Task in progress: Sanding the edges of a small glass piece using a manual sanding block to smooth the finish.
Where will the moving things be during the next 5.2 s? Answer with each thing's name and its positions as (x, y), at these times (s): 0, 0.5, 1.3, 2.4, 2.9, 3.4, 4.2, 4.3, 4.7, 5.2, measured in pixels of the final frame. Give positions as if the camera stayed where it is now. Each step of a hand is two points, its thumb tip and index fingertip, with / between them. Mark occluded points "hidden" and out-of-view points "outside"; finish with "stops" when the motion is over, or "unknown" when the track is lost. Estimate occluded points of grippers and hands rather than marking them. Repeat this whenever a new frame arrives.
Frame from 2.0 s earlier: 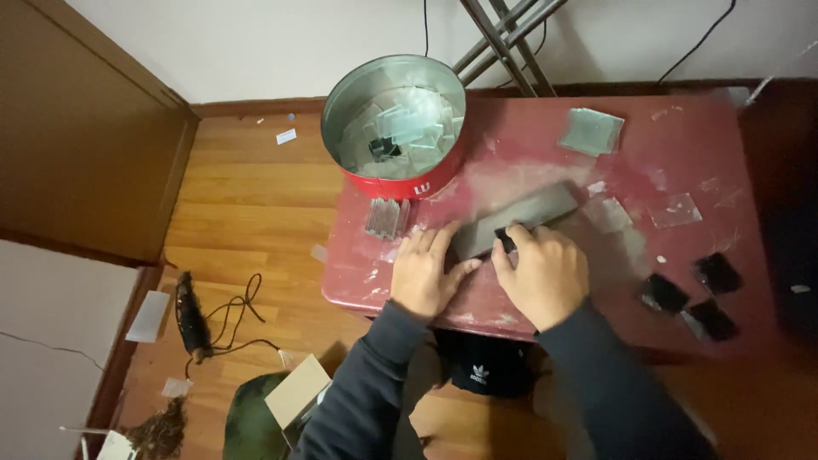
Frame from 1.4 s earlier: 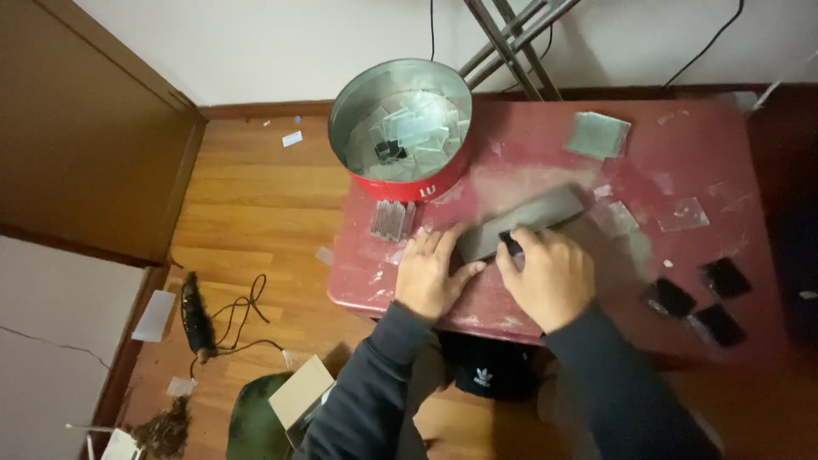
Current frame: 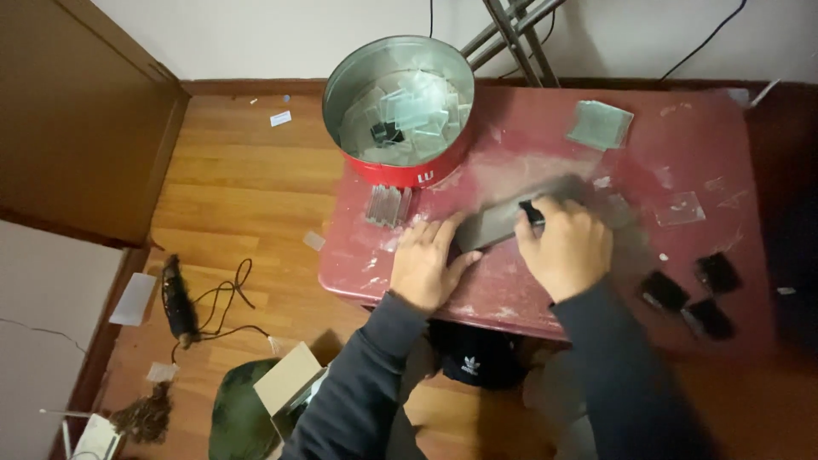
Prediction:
small black square glass piece: (533, 215) (528, 226) (525, 238) (518, 238) (523, 229) (522, 235) (529, 221) (525, 231) (515, 239) (526, 230)
right hand: (521, 219)/(536, 207) (513, 229)/(526, 219) (509, 243)/(524, 230) (502, 246)/(515, 234) (507, 235)/(519, 225) (510, 242)/(520, 227) (516, 225)/(525, 214) (510, 232)/(522, 227) (501, 244)/(511, 235) (511, 231)/(522, 225)

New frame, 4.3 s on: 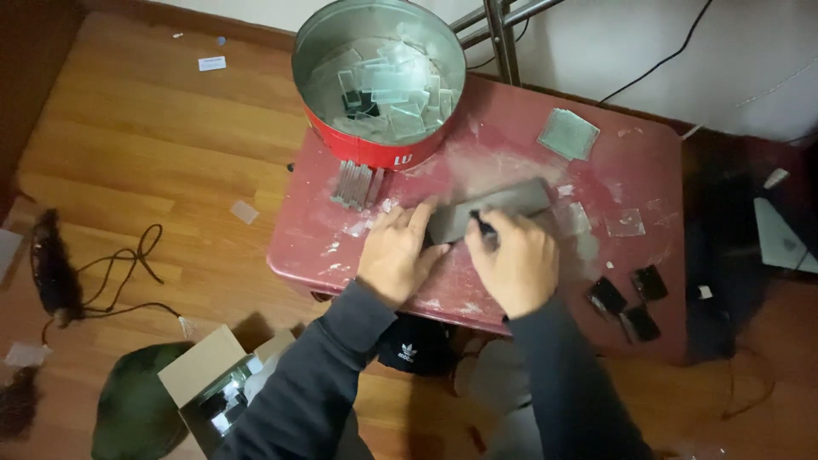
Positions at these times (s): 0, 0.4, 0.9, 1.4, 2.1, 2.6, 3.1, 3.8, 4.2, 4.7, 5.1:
small black square glass piece: (484, 225) (474, 233) (485, 224) (491, 224) (503, 214) (493, 231) (509, 213) (506, 217) (495, 224) (488, 225) (491, 215)
right hand: (471, 225)/(480, 220) (461, 236)/(470, 228) (472, 224)/(481, 218) (479, 229)/(489, 219) (493, 219)/(503, 209) (483, 236)/(492, 226) (498, 219)/(508, 208) (497, 221)/(508, 214) (482, 228)/(492, 219) (480, 227)/(489, 222) (483, 219)/(492, 210)

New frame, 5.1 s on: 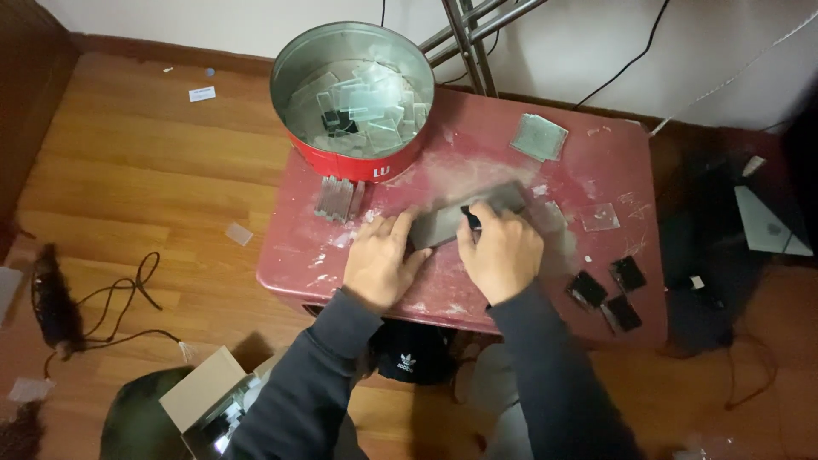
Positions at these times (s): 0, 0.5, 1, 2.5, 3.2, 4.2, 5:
small black square glass piece: (473, 218) (462, 238) (476, 219) (471, 217) (513, 194) (447, 255) (456, 252)
left hand: (427, 257)/(418, 210) (427, 259)/(417, 211) (426, 258)/(419, 211) (424, 257)/(414, 208) (419, 260)/(411, 210) (449, 267)/(421, 211) (430, 251)/(415, 213)
right hand: (466, 223)/(474, 214) (455, 243)/(464, 234) (468, 225)/(476, 214) (463, 220)/(470, 213) (524, 196)/(508, 201) (460, 231)/(458, 272) (473, 230)/(467, 262)

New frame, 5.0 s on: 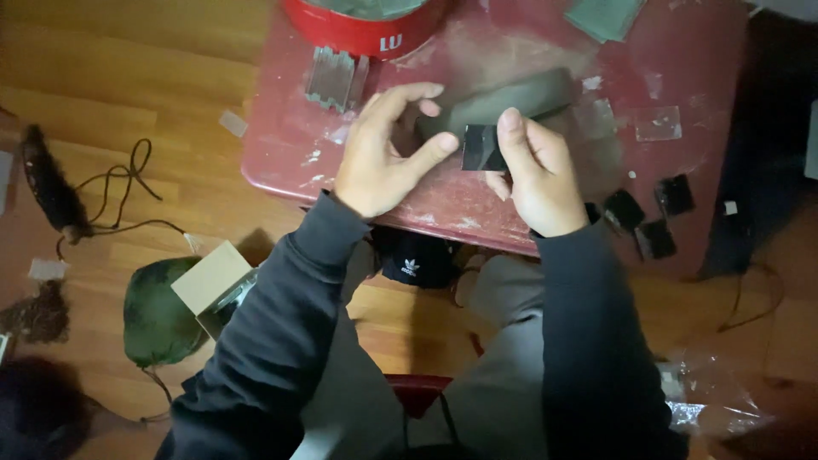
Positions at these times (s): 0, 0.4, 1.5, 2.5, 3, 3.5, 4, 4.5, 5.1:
small black square glass piece: (484, 147) (478, 159) (557, 98) (591, 88) (600, 91) (621, 84) (626, 74) (625, 76) (632, 78)
left hand: (452, 144)/(435, 90) (452, 147)/(437, 88) (424, 116)/(416, 82) (314, 65)/(395, 67) (316, 63)/(401, 68) (292, 53)/(389, 59) (282, 40)/(387, 46) (280, 42)/(385, 46) (252, 36)/(372, 34)
right hand: (511, 117)/(497, 160) (500, 127)/(489, 166) (596, 87)/(555, 99) (635, 82)/(589, 89) (645, 84)/(598, 89) (665, 77)/(618, 83) (680, 45)/(623, 83) (678, 47)/(623, 80) (688, 45)/(636, 81)

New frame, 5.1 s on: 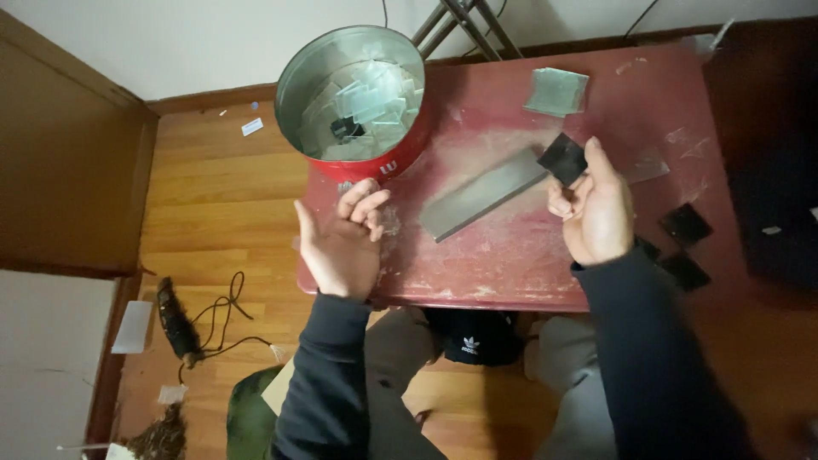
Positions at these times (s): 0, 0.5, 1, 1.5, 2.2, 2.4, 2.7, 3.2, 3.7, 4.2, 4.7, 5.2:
small black square glass piece: (564, 160) (511, 197) (502, 193) (492, 211) (500, 195) (489, 214) (489, 212) (497, 193) (497, 206) (497, 212) (516, 185) (512, 187)
left hand: (288, 202)/(366, 179) (450, 243)/(433, 207) (452, 243)/(433, 207) (453, 243)/(436, 210) (450, 247)/(434, 210) stops
right hand: (595, 129)/(568, 161) (498, 194)/(507, 189) (488, 211)/(498, 184) (481, 223)/(489, 202) (487, 207)/(499, 184) (475, 229)/(484, 205) (473, 225)/(484, 202) (483, 204)/(494, 183) (485, 220)/(492, 197) (483, 228)/(491, 202) (504, 201)/(512, 177) (500, 202)/(510, 179)

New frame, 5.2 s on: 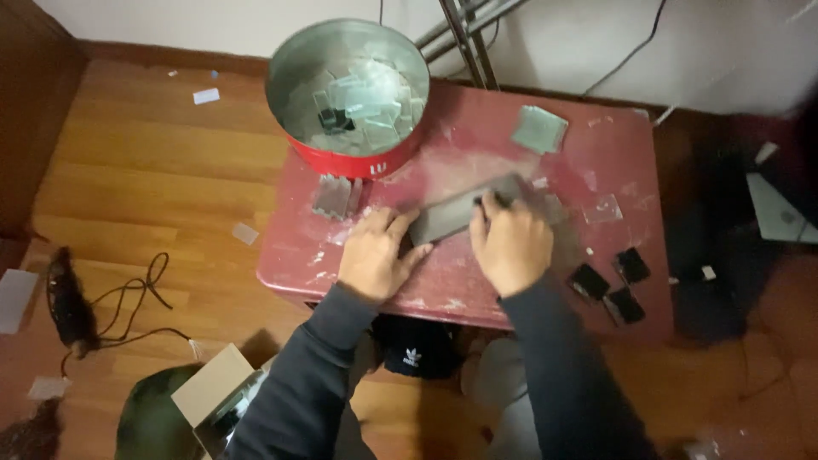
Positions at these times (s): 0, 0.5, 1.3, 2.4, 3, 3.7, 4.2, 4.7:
small black square glass piece: (489, 203) (481, 221) (482, 214) (493, 198) (497, 200) (497, 203) (452, 237) (448, 246)
left hand: (425, 255)/(416, 216) (426, 256)/(418, 218) (426, 254)/(418, 216) (425, 253)/(417, 215) (426, 256)/(418, 219) (434, 242)/(419, 209) (442, 252)/(428, 213) (391, 209)/(398, 202)
right hand: (478, 215)/(487, 195) (467, 231)/(476, 214) (469, 227)/(477, 207) (482, 206)/(493, 186) (486, 206)/(495, 188) (525, 179)/(494, 211) (468, 208)/(453, 244) (456, 219)/(444, 230)

